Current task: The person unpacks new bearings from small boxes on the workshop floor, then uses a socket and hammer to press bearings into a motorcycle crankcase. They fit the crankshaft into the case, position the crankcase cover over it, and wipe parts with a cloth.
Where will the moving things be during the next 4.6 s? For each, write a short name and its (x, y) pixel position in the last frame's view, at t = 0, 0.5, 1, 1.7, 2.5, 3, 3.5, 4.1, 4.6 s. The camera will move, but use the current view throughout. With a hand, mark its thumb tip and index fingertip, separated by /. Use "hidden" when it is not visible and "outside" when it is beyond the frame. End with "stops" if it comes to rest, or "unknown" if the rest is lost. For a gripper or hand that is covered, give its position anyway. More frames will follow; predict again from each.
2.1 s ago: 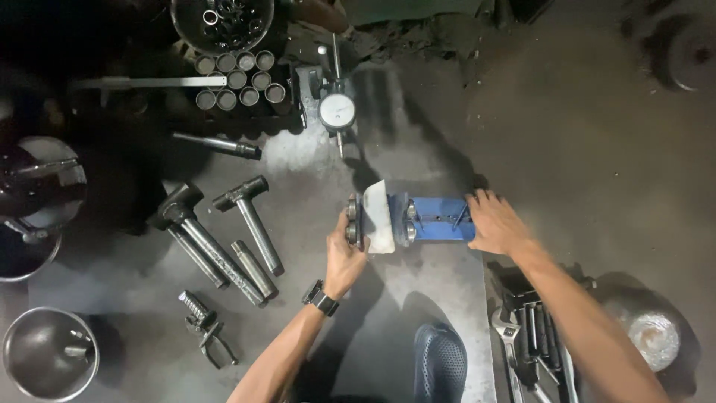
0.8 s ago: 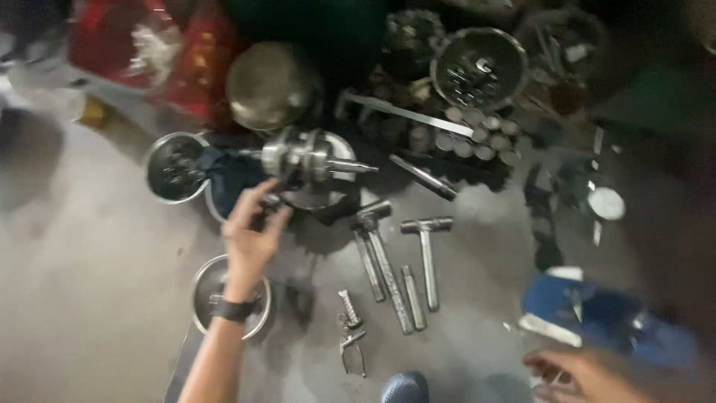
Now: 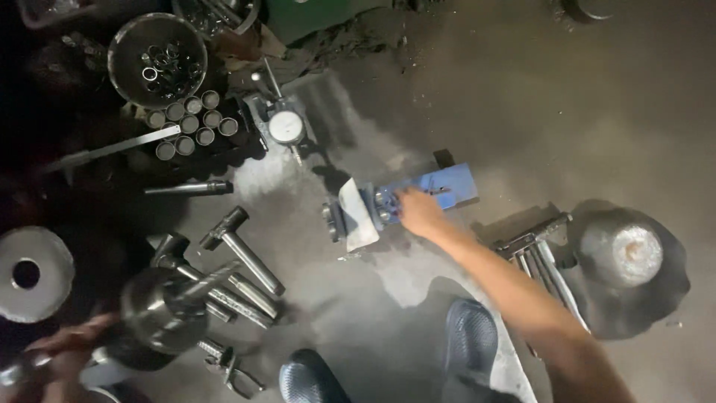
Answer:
blue crankshaft truing stand: (397, 203) (341, 212) (352, 206) (355, 221) (350, 258) stops
steel crankshaft with connecting rod: (162, 313) (238, 288) (234, 285) (251, 295) (334, 254) (333, 252) (332, 250) (360, 248) (348, 253)
steel ball bearing: hidden hidden hidden hidden hidden hidden (278, 269) (306, 272) (304, 272)
left hand: (59, 323)/(84, 323) (177, 308)/(175, 294) (210, 311)/(201, 290) (226, 319)/(224, 292) (320, 269)/(318, 252) (319, 267)/(317, 250) (323, 292)/(323, 267) (318, 306)/(319, 294) (297, 287)/(294, 261)
right hand: (398, 210)/(399, 198) (378, 203)/(383, 197) (370, 216)/(364, 192) (368, 235)/(356, 187) (389, 237)/(387, 231) (384, 234)/(383, 228) (388, 219)/(387, 230) (403, 238)/(401, 233) (404, 220)/(397, 234)

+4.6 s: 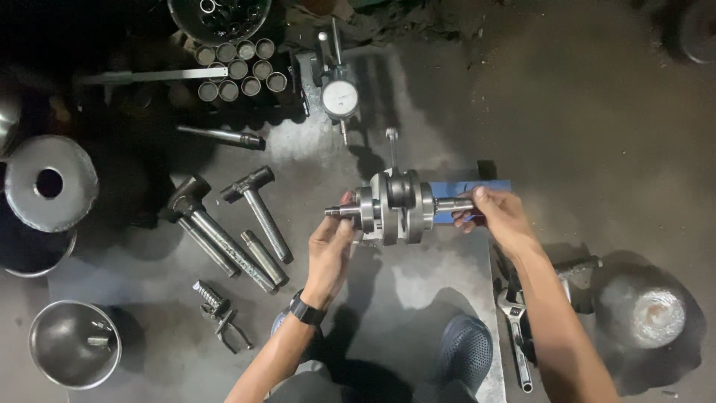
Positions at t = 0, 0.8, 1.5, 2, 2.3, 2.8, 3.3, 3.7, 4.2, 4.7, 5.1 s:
steel crankshaft with connecting rod: (398, 207) (404, 203) (413, 211) (415, 212) (413, 212) (416, 212) (404, 209) (396, 212) stops
steel ball bearing: (365, 209) (371, 207) (377, 212) (379, 211) (380, 213) (381, 211) (368, 210) (360, 210) stops
left hand: (350, 223)/(348, 198) (357, 219)/(352, 195) (375, 237)/(356, 201) (377, 238)/(360, 200) (378, 238)/(361, 202) (379, 240)/(362, 202) (371, 236)/(354, 199) (364, 237)/(348, 200) (359, 241)/(347, 201) (357, 240)/(348, 203) (351, 239)/(348, 204)
right hand: (476, 188)/(459, 201) (465, 203)/(461, 197) (471, 211)/(470, 215) (479, 204)/(473, 208) (475, 217)/(473, 214) (482, 205)/(474, 220) (463, 224)/(458, 190) (457, 217)/(456, 207) (455, 211)/(454, 213) (461, 205)/(455, 212) (457, 220)/(456, 197)

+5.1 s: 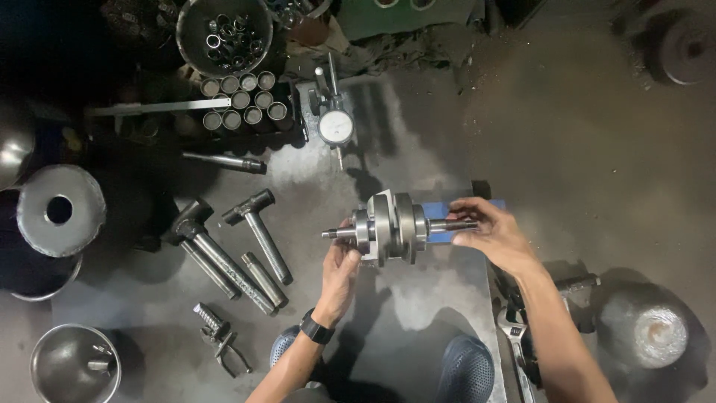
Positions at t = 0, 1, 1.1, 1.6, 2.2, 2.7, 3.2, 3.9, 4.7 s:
blue crankshaft truing stand: (431, 222) (431, 222) (431, 222) (431, 222) (431, 222) (431, 222) (431, 222) (431, 222) (409, 204)
steel crankshaft with connecting rod: (394, 228) (399, 229) (399, 229) (408, 228) (414, 221) (463, 256) (89, 185) (35, 200) (31, 202)
steel ball bearing: (361, 231) (366, 231) (366, 231) (375, 229) (383, 222) (433, 258) (15, 220) outside hidden
left hand: (354, 254)/(349, 222) (361, 256)/(352, 224) (361, 255)/(352, 224) (365, 254)/(356, 222) (366, 260)/(358, 243) (345, 281)/(337, 263) (292, 329)/(279, 314) (265, 307)/(258, 292) (353, 228)/(346, 179)
right hand: (455, 233)/(452, 212) (472, 208)/(460, 203) (475, 206)/(463, 201) (413, 234)/(435, 174) (420, 214)/(419, 199) (481, 218)/(477, 201) (33, 151)/(25, 147) (85, 214)/(59, 196) (441, 228)/(435, 183)

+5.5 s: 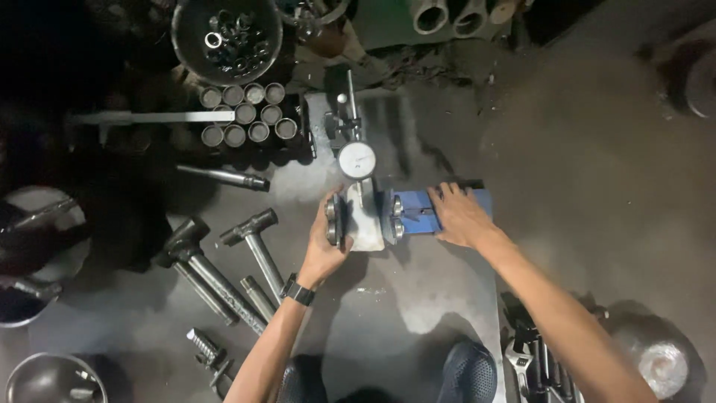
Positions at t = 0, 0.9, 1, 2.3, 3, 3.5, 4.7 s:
blue crankshaft truing stand: (408, 214) (432, 217) (434, 221) (291, 292) (291, 292) hidden hidden
steel crankshaft with connecting rod: (17, 233) (17, 233) (17, 233) outside hidden hidden hidden
left hand: (350, 236)/(336, 187) (269, 303)/(256, 263) (254, 317)/(239, 279) outside outside unknown
right hand: (440, 239)/(432, 187) (436, 231)/(435, 223) (439, 238)/(438, 229) outside unknown

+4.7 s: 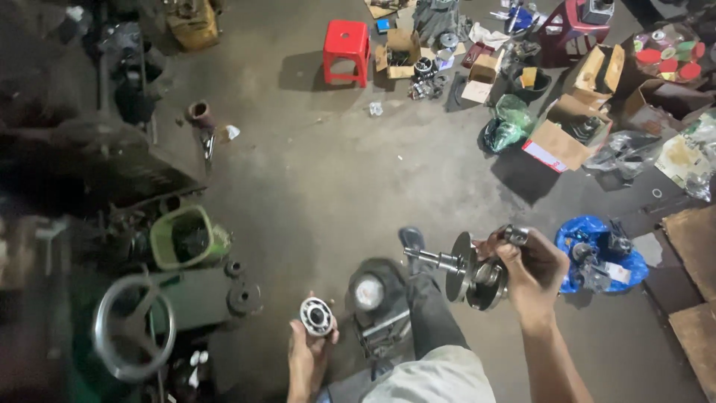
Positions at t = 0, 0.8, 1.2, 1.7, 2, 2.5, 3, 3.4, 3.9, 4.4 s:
steel crankshaft with connecting rod: (475, 272) outside outside outside outside outside outside stops
steel ball bearing: (317, 317) (239, 132) outside outside outside outside outside outside outside (374, 10)
left hand: (294, 319)/(312, 297) (224, 125)/(247, 121) outside outside outside outside outside outside outside (369, 2)/outside
right hand: (500, 241)/(495, 241) (381, 53)/(379, 45) outside outside outside (373, 3)/outside (390, 8)/(394, 0) (380, 12)/(385, 4) (377, 8)/(379, 13) (373, 21)/(374, 22)

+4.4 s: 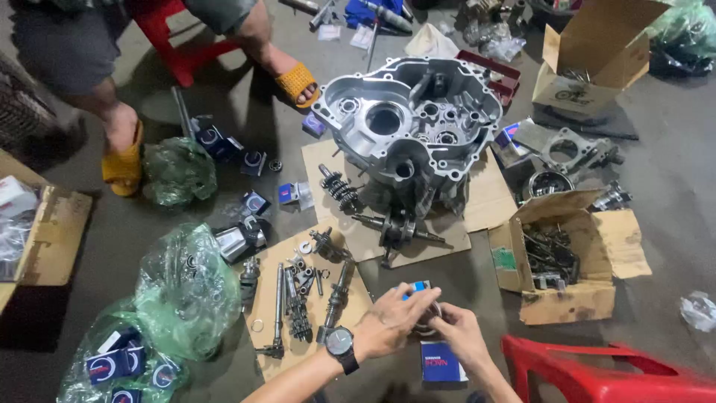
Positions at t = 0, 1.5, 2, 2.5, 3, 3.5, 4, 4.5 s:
steel ball bearing: (425, 320) (443, 319) (435, 312) (436, 305) (431, 306) (420, 313) hidden hidden
small light blue bearing box: (416, 293) (416, 320) (410, 317) (405, 310) (404, 306) (405, 314) (408, 320) (406, 327)
left hand: (412, 334)/(435, 289) (411, 340)/(414, 291) (409, 344)/(412, 301) (404, 336)/(406, 287) (391, 330)/(405, 284) (402, 337)/(406, 289) (415, 340)/(398, 288) (414, 344)/(398, 293)
right hand: (430, 321)/(423, 317) (447, 320)/(442, 314) (438, 312)/(434, 311) (440, 304)/(436, 305) (432, 304)/(434, 304) (420, 315)/(425, 302) (436, 305)/(438, 294) (422, 319)/(420, 308)

